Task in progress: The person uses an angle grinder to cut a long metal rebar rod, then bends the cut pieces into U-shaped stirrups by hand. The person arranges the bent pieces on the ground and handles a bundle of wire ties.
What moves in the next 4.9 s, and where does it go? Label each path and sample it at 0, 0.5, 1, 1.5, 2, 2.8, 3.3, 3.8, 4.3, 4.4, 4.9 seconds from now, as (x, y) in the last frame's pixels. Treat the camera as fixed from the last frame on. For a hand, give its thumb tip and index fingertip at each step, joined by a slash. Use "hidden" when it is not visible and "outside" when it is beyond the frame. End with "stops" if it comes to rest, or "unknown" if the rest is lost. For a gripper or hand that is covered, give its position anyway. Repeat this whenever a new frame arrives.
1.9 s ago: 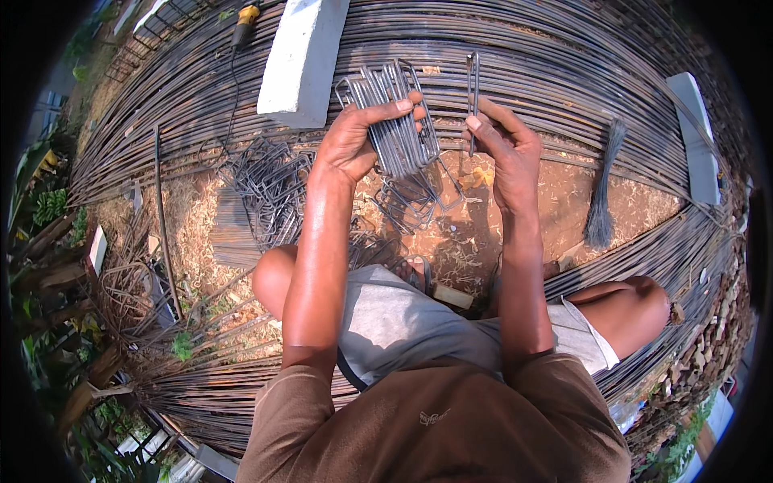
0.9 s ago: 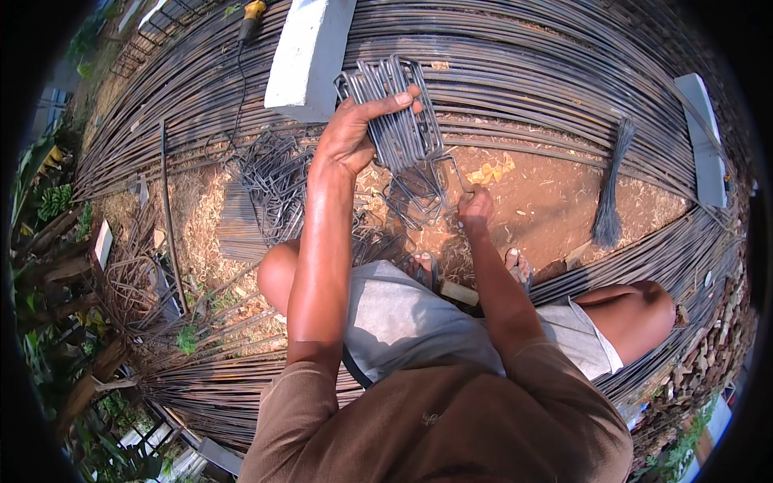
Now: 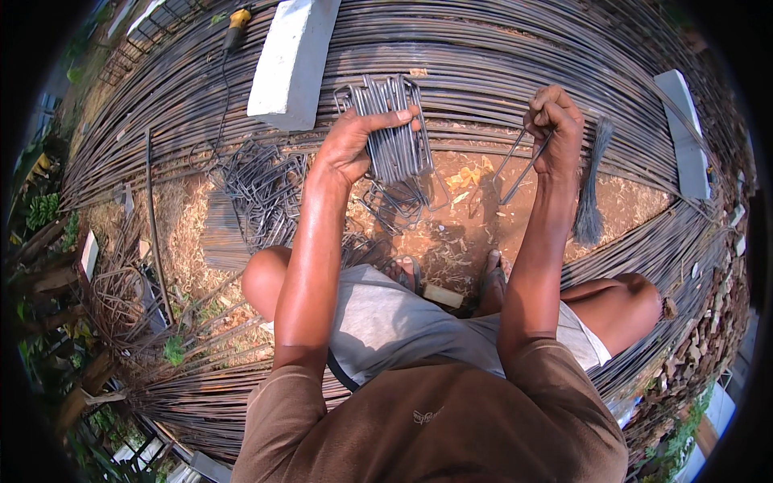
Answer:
stack of rectangular steel stirrups: (389, 128) (419, 146) (405, 140) (413, 147) (365, 115) (373, 116) (364, 117) (342, 114) (337, 113) (340, 115) (348, 110)
single steel stirrup: (522, 163) (450, 140) hidden hidden hidden hidden hidden hidden hidden hidden hidden
single steel stirrup: hidden hidden hidden hidden (421, 174) (451, 82) (401, 108) hidden hidden hidden hidden
left hand: (407, 116)/(410, 108) (446, 143)/(439, 123) (431, 142)/(414, 117) (437, 145)/(429, 120) (371, 98)/(378, 88) (383, 98)/(389, 91) (375, 99)/(382, 93) (341, 86)/(343, 75) (336, 81)/(338, 70) (339, 83)/(340, 72) (345, 69)/(346, 61)
right hand: (539, 113)/(536, 107) (428, 75)/(422, 76) (425, 76)/(420, 68) (436, 78)/(433, 71) (432, 183)/(433, 180) (450, 125)/(447, 120) (440, 127)/(437, 122) (391, 206)/(396, 197) (396, 204)/(401, 201) (384, 209)/(395, 203) (385, 216)/(386, 213)

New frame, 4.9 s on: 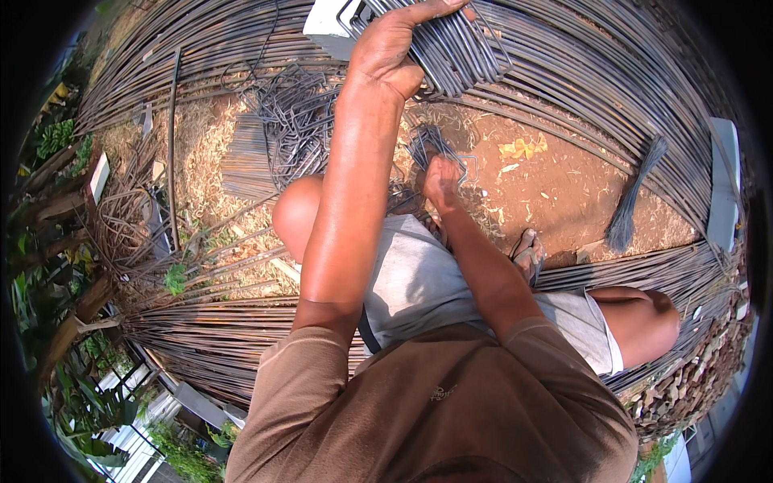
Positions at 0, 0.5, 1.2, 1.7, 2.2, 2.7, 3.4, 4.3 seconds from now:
stack of rectangular steel stirrups: (444, 43) (435, 48) (438, 30) (462, 40) (414, 42) (403, 37) (473, 53) (493, 74)
small bunch of steel stirrups: (435, 153) (467, 133) (446, 147) (426, 135) (397, 119) (389, 151) (597, 74) (597, 100)
left hand: outside (440, 2)/outside outside/(463, 2) (484, 8)/(491, 10) outside outside (505, 43)/(503, 36) (526, 60)/(522, 58)
right hand: (428, 168)/(429, 165) (466, 158)/(460, 145) (447, 167)/(446, 162) (366, 187)/(364, 173) (393, 136)/(390, 138) (379, 157)/(378, 159) (592, 95)/(585, 60) (550, 84)/(548, 82)

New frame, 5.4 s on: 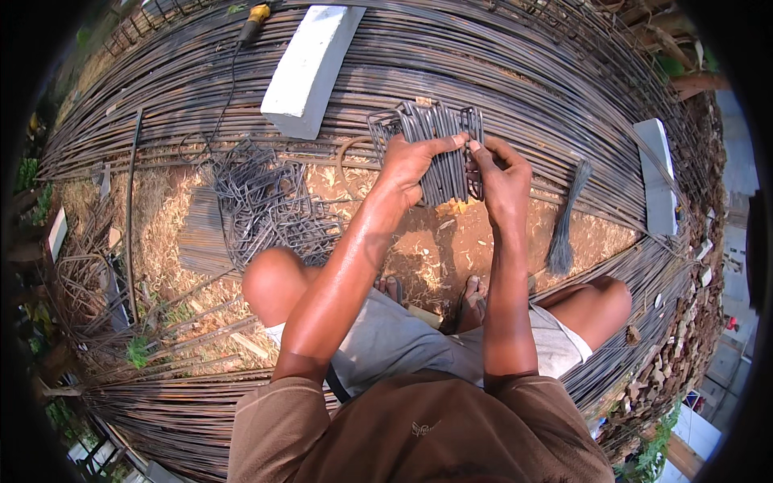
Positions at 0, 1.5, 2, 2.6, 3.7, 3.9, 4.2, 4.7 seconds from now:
stack of rectangular steel stirrups: (429, 151) (468, 125) (346, 58) (187, 71) (237, 26) (248, 12) (261, 5) outside
pair of long rebar rods: hidden (543, 57) (528, 61) (521, 78) (465, 61) (466, 64) (463, 62) (462, 53)
pair of long rebar rods: hidden (537, 54) (537, 54) (537, 54) (471, 39) (472, 42) (471, 39) (468, 28)
left hand: (461, 141)/(459, 134) (490, 120)/(487, 117) (346, 27)/(324, 31) (173, 23)/(173, 27) (250, 16)/(250, 21) (259, 3)/(261, 7) outside/(277, 1) outside
right hand: (470, 145)/(469, 142) (538, 100)/(533, 98) (535, 61)/(525, 63) (534, 72)/(522, 77) (548, 67)/(542, 65) (549, 68)/(541, 62) (544, 64)/(538, 61) (550, 55)/(544, 47)

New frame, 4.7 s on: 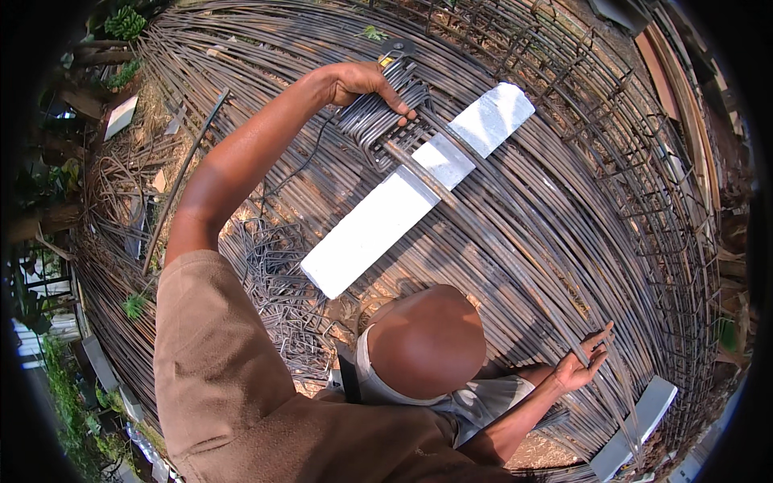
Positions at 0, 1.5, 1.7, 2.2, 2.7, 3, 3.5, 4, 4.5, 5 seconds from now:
stack of rectangular steel stirrups: (384, 111) (356, 112) (353, 118) (343, 117) (378, 164) (429, 205) (512, 255) (492, 271) (491, 276) (464, 265)
pair of long rebar rods: (537, 293) (533, 302) (535, 304) (531, 308) (529, 310) (534, 313) (554, 334) (535, 340) (565, 376) (554, 379)
pair of long rebar rods: (568, 270) (563, 282) (564, 283) (562, 289) (563, 293) (566, 292) (573, 303) (546, 320) (558, 354) (548, 360)
left hand: (405, 111)/(410, 109) (368, 79)/(379, 94) (363, 79)/(378, 97) (352, 78)/(372, 97) (390, 112)/(406, 132) (450, 153)/(463, 174) (537, 222)/(541, 241) (513, 241)/(515, 256) (501, 246)/(505, 259) (470, 237)/(473, 245)
right hand: (608, 353)/(614, 335) (603, 364)/(615, 344) (603, 363)/(615, 344) (602, 369)/(612, 349) (604, 372)/(615, 354) (607, 373)/(615, 353) (594, 357)/(597, 338) (566, 364)/(569, 346) (588, 400)/(587, 393) (581, 406)/(579, 398)

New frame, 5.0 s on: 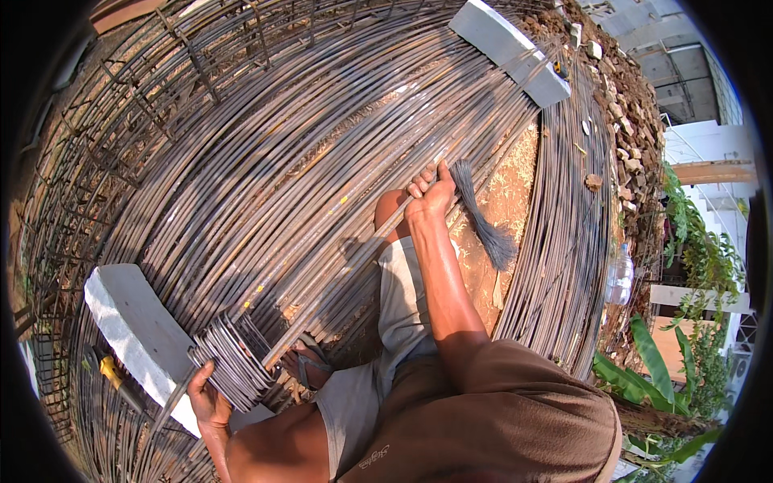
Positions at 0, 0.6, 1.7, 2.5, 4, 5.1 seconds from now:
stack of rectangular steel stirrups: (236, 360) (237, 359) (248, 338) (237, 321) stops
pair of long rebar rods: (372, 244) (369, 201) (303, 311) (270, 379) (244, 404) (251, 371)
pair of long rebar rods: (360, 227) (356, 184) (330, 188) (218, 341) (209, 408) (199, 353)
left hand: (206, 362)/(218, 347) (196, 350)/(213, 335) (193, 345)/(212, 334) (191, 451)/(200, 449) (174, 442)/(172, 426) (161, 420)/(163, 413)
right hand: (444, 160)/(430, 165) (421, 128)/(425, 131) (400, 110)/(390, 113) (233, 309)/(242, 298) (267, 319)/(276, 312) (270, 243)/(276, 237)

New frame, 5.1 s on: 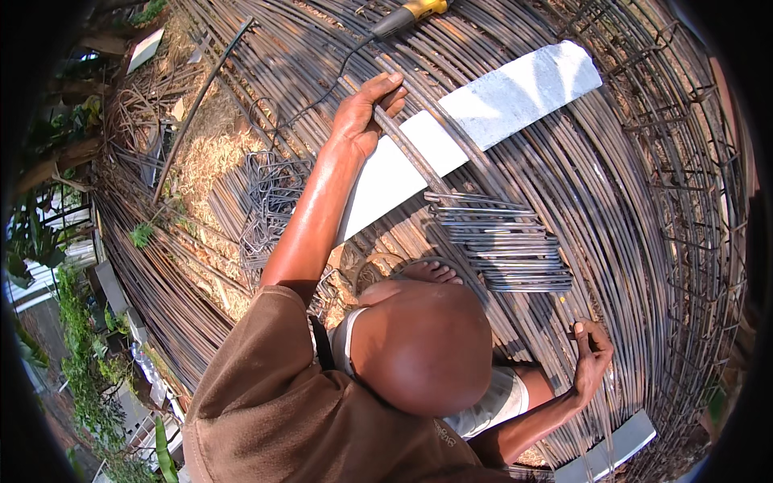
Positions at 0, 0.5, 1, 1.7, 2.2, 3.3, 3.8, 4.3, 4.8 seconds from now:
stack of rectangular steel stirrups: (505, 244) (505, 244) (505, 244) (515, 235) (561, 323) (557, 334) stops
pair of long rebar rods: (519, 332) (528, 326) (534, 325) (544, 361) (544, 361) (513, 285) (508, 290) (506, 284) (535, 342)
pair of long rebar rods: (580, 320) (589, 309) (586, 319) (581, 311) (581, 311) (567, 266) (567, 263) (559, 266) (597, 324)
left hand: (394, 79)/(391, 77) (395, 86)/(402, 84) (412, 113)/(400, 112) (508, 202)/(500, 197) (546, 284)/(540, 285) (476, 221)/(470, 235) (473, 225)/(471, 243) (469, 228)/(471, 238) (446, 204)/(453, 215)
right hand: (580, 324)/(579, 323) (589, 317)/(588, 319) (582, 320)/(576, 325) (528, 240)/(524, 234) (574, 345)/(575, 340) (551, 233)/(552, 237) (552, 228)/(552, 229) (516, 175)/(515, 165) (625, 311)/(629, 309)

